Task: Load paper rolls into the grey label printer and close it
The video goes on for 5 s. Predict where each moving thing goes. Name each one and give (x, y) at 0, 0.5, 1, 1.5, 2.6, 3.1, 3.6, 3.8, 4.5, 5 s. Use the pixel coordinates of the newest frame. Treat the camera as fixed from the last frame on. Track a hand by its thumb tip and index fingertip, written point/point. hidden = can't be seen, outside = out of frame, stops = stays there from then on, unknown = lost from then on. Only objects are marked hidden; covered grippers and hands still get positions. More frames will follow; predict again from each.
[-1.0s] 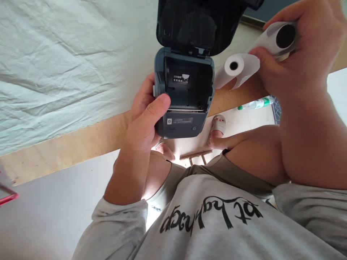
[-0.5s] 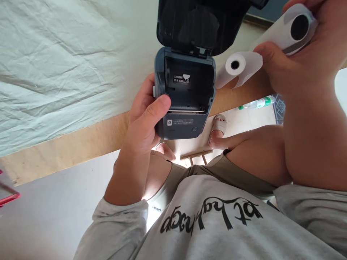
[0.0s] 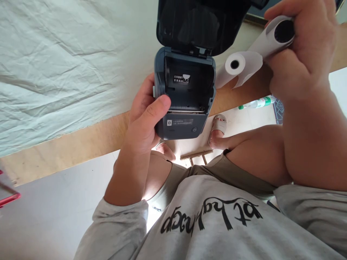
grey label printer: (185, 90) (185, 90) (184, 90) (184, 90) (184, 91) (184, 91) (181, 94) (180, 93) (188, 98) (185, 96)
white paper roll with wide black core: (273, 39) (273, 36) (268, 32) (268, 34) hidden hidden (183, 84) (181, 92) (187, 106) (183, 129)
left hand: (165, 91)/(173, 78) (164, 90)/(174, 76) (165, 91)/(173, 75) (168, 91)/(174, 76) (170, 91)/(176, 75) (168, 90)/(175, 72) (163, 97)/(174, 80) (160, 96)/(171, 80) (185, 122)/(166, 58) (172, 109)/(174, 71)
right hand: (274, 61)/(260, 18) (272, 66)/(259, 23) (276, 60)/(263, 22) (253, 58)/(265, 24) unknown

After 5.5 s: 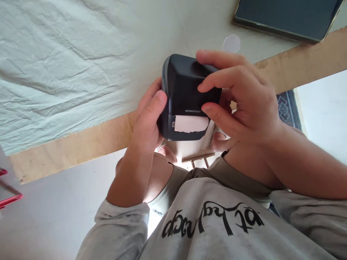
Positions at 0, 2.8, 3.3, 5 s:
white paper roll with wide black core: (191, 123) (282, 36) stops
white paper roll with narrow core: (232, 45) (232, 45) (228, 78) (200, 80)
left hand: (167, 86)/(184, 88) (161, 85)/(178, 80) (167, 86)/(181, 80) (175, 99)/(178, 79)

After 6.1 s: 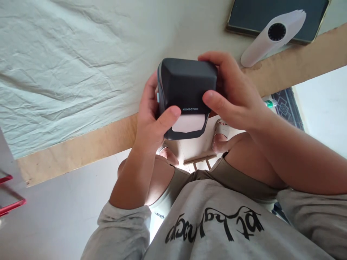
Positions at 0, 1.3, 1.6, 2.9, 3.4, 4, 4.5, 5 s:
white paper roll with wide black core: (266, 43) (266, 43) (266, 43) (266, 43) (272, 42) hidden (190, 89) (190, 106)
white paper roll with narrow core: (188, 123) (187, 96) (188, 99) (224, 77) stops
left hand: (176, 110)/(171, 76) (163, 90)/(178, 82) (168, 96)/(181, 86) (168, 91)/(177, 77) (169, 94)/(177, 77) (168, 92)/(177, 79) (168, 94)/(176, 77) (188, 115)/(171, 69)
right hand: (202, 96)/(198, 61) (239, 46)/(224, 23) (198, 93)/(197, 80) unknown

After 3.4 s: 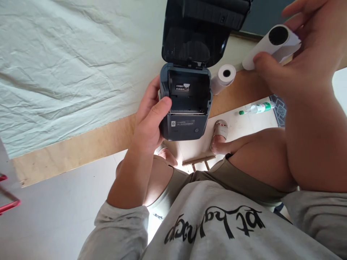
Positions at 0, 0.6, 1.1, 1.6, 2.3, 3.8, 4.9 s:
grey label printer: (185, 97) (185, 97) (185, 99) (186, 99) (187, 101) (174, 94) (182, 93)
white paper roll with wide black core: (268, 46) hidden (189, 90) (188, 106) (188, 124) (177, 118) (185, 94)
left hand: (168, 95)/(177, 79) (167, 93)/(177, 80) (167, 95)/(175, 79) (187, 116)/(171, 71) (180, 100)/(181, 89) (141, 82)/(158, 101) (161, 88)/(175, 92)
right hand: (254, 64)/(274, 19) (215, 104)/(210, 58) (201, 93)/(196, 96) (218, 107)/(223, 89) (193, 112)/(194, 75) (186, 110)/(185, 73) (231, 76)/(221, 66)

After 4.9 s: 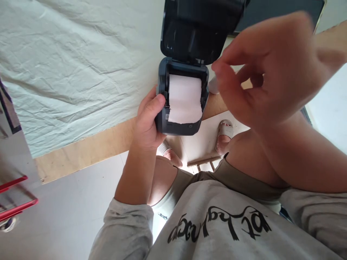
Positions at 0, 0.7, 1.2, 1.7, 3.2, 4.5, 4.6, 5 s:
white paper roll with wide black core: (185, 92) (212, 79) (272, 43) (246, 53) stops
white paper roll with narrow core: (213, 86) (213, 86) (213, 86) (213, 86) hidden (186, 115) (185, 118) (183, 121)
left hand: (163, 88)/(176, 92) (166, 89)/(176, 92) (162, 86)/(177, 89) (165, 87)/(178, 90) (166, 92)/(177, 91) (180, 113)/(172, 81) (181, 116)/(171, 79) (174, 94)/(179, 92)
right hand: (227, 74)/(217, 65) (209, 99)/(203, 60) (243, 69)/(254, 45) (231, 87)/(233, 57) unknown

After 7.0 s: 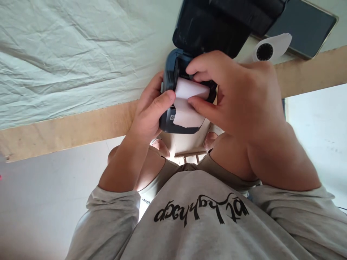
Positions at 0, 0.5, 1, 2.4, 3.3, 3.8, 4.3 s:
white paper roll with wide black core: (265, 52) (265, 52) (265, 52) (238, 75) (211, 87) (193, 95) (191, 98)
white paper roll with narrow core: (191, 92) (326, 58) (298, 58) (298, 58) (298, 58) (298, 58) hidden
left hand: (165, 86)/(183, 78) (170, 82)/(187, 79) (168, 80)/(188, 78) (176, 84)/(191, 77) (175, 88)/(186, 79) (171, 94)/(184, 79) (184, 115)/(172, 57)
right hand: (194, 101)/(192, 76) outside/(331, 31) (285, 76)/(326, 32) (233, 92)/(238, 55) unknown

